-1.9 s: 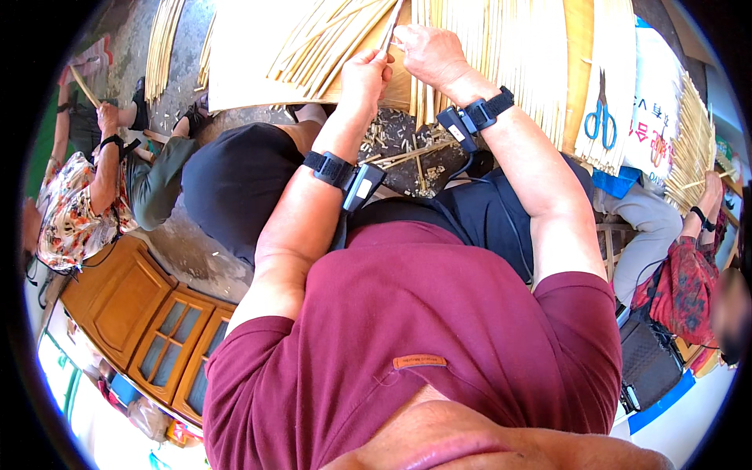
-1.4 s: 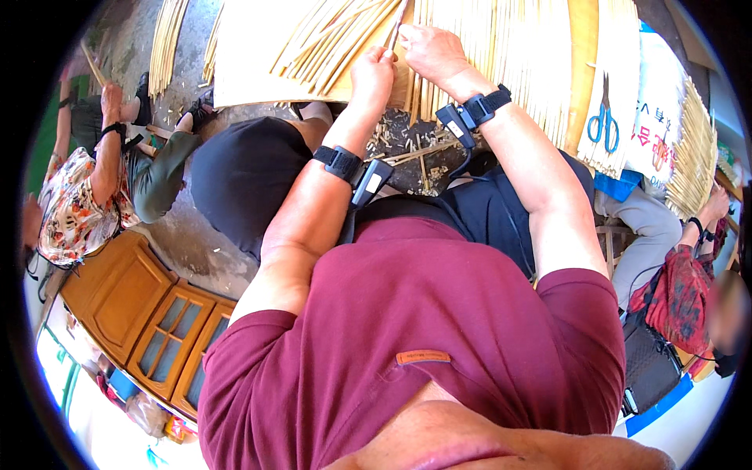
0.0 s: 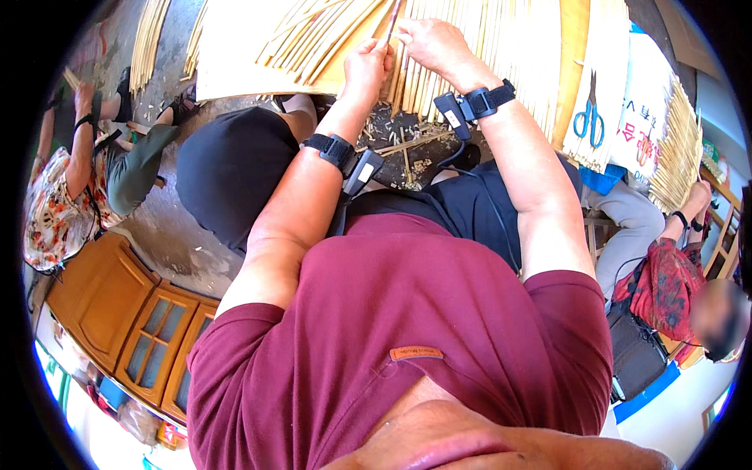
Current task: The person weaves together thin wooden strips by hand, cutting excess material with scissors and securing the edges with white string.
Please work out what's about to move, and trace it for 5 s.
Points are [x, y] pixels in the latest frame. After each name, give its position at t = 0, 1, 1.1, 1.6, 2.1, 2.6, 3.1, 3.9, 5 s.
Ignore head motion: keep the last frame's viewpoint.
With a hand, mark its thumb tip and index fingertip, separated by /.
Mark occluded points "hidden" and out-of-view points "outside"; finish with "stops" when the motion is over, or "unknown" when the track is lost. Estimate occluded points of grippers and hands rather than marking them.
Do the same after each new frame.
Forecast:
left hand: [385, 43]/[394, 52] [383, 43]/[392, 52] [384, 43]/[394, 51] [386, 46]/[391, 55] [386, 45]/[386, 45] [377, 48]/[377, 44] [381, 46]/[384, 49] [384, 52]/[378, 48] [407, 61]/[399, 62]
right hand: [403, 37]/[401, 33] [406, 31]/[410, 26] [407, 34]/[413, 30] [400, 40]/[399, 35] [383, 25]/[385, 23] [364, 21]/[365, 20] [363, 31]/[367, 25] [345, 23]/[346, 21] [378, 3]/[375, 7]

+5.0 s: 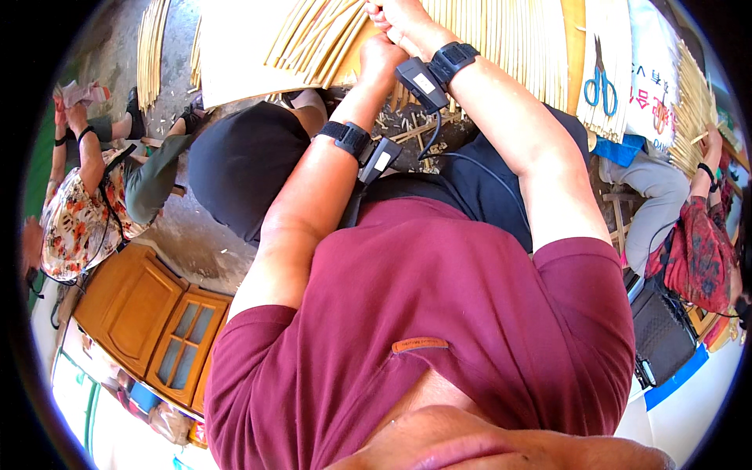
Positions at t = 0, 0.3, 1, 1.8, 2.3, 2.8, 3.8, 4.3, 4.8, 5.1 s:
bunch of thin wooden strips: [320, 35] [320, 35] [320, 35] [339, 35] [373, 12] [367, 2] [381, 17] [357, 36] stops
thin white string: hidden hidden hidden [401, 23] hidden hidden [440, 34] [412, 23] [409, 24] hidden
left hand: [407, 45]/[401, 47] [408, 35]/[400, 36] [365, 39]/[352, 32] [381, 45]/[376, 42] [343, 19]/[344, 2] [341, 30]/[311, 6] [419, 1]/outside outside [416, 73]/[411, 47] [396, 34]/[384, 23]
right hand: outside outside [422, 5]/[427, 6] [410, 20]/[411, 21] [406, 33]/[401, 22] [395, 36]/[387, 27] [450, 22]/[453, 18] [422, 5]/[418, 6] outside/[410, 3] [390, 1]/[388, 1]

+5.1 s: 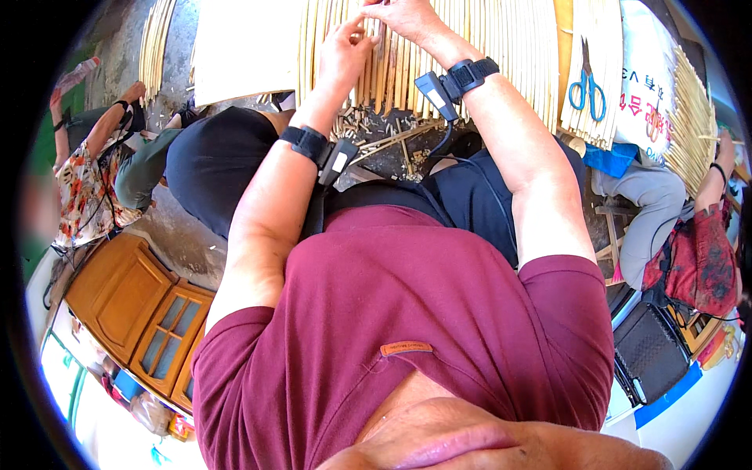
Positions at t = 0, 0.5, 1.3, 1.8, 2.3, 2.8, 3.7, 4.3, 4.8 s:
left hand: [375, 38]/[365, 27] [353, 20]/[364, 20] [369, 27]/[374, 30] [374, 26]/[378, 30] [371, 24]/[377, 30] [380, 26]/[386, 30] [372, 28]/[378, 30] [401, 48]/[401, 43] outside
right hand: [367, 5]/[366, 5] [407, 50]/[431, 14] [400, 50]/[429, 17] [397, 40]/[429, 12] [387, 31]/[432, 8] [394, 43]/[431, 16] [403, 27]/[424, 3] [432, 59]/[461, 39] [465, 8]/outside

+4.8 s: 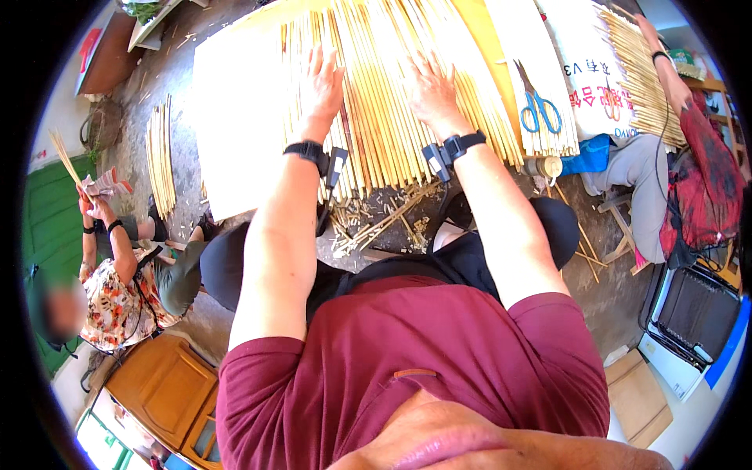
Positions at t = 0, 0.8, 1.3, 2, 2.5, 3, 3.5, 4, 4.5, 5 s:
left hand: [343, 70]/[338, 53] [369, 59]/[357, 34] [345, 65]/[339, 45] [353, 112]/[355, 114] [343, 112]/[345, 108] [330, 116]/[328, 111] [321, 117]/[318, 112] [330, 115]/[318, 98] [327, 117]/[319, 105] [311, 118]/[306, 110]
right hand: [404, 82]/[408, 55] [399, 63]/[410, 37] [409, 58]/[423, 31] [382, 174]/[378, 150] [360, 176]/[361, 141] unknown

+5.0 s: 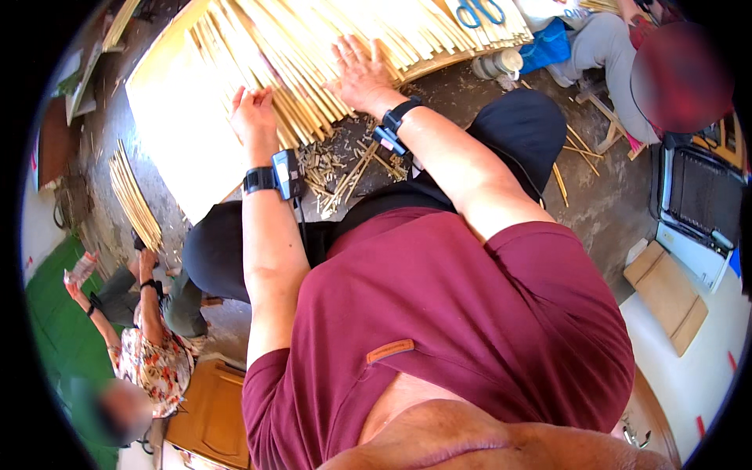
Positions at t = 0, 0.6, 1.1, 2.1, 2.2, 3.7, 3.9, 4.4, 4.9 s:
blue-handled scissors: [475, 8] outside [434, 0] [324, 119] [316, 109] [345, 42] stops
thin white string: hidden hidden hidden hidden hidden [370, 160] [390, 250] [370, 289] [339, 253]
left hand: [253, 91]/[246, 87] [251, 101]/[246, 102] [267, 119]/[267, 120] [287, 116]/[290, 118] [287, 116]/[291, 118] [353, 157]/[366, 147] [320, 235]/[348, 215] [345, 279]/[344, 282] [289, 226]/[291, 231]
right hand: [326, 80]/[334, 43] [458, 5]/outside [429, 14]/[425, 10] [313, 104]/[326, 115] [312, 104]/[328, 115] [376, 169]/[377, 171] [381, 243]/[380, 246] [374, 299]/[376, 297] [349, 272]/[352, 267]

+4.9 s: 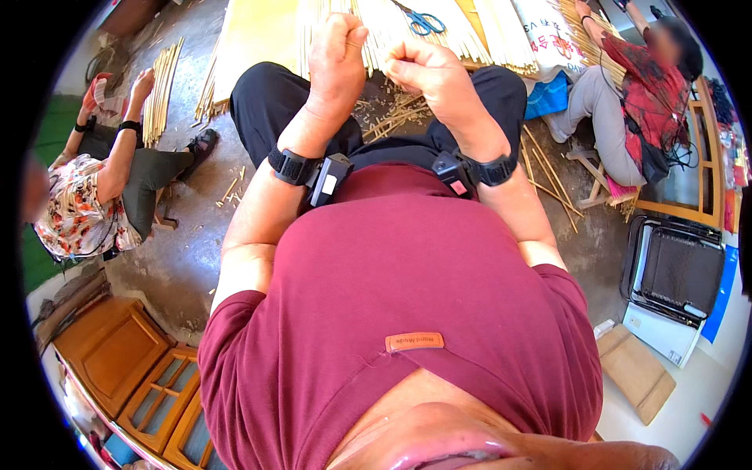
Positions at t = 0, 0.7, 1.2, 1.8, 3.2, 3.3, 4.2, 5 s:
blue-handled scissors: [417, 18] [417, 18] [417, 18] [416, 22] [393, 51] [392, 51] [437, 41] [402, 54]
thin white string: [383, 58] [382, 34] [357, 37] [348, 61] [359, 49] [359, 49] [376, 47] [364, 42]
left hand: [362, 28]/[360, 31] [289, 73]/[277, 63] [352, 38]/[355, 44] [344, 46]/[349, 44] [366, 48]/[368, 47] [366, 48]/[367, 48] [370, 47]/[372, 44] [364, 45]/[366, 42]
right hand: [389, 61]/[388, 67] [389, 21]/[381, 28] [362, 30]/[356, 32] [423, 32]/[434, 23] [409, 76]/[403, 49] [411, 74]/[404, 50] [429, 52]/[434, 41] [409, 82]/[406, 54]

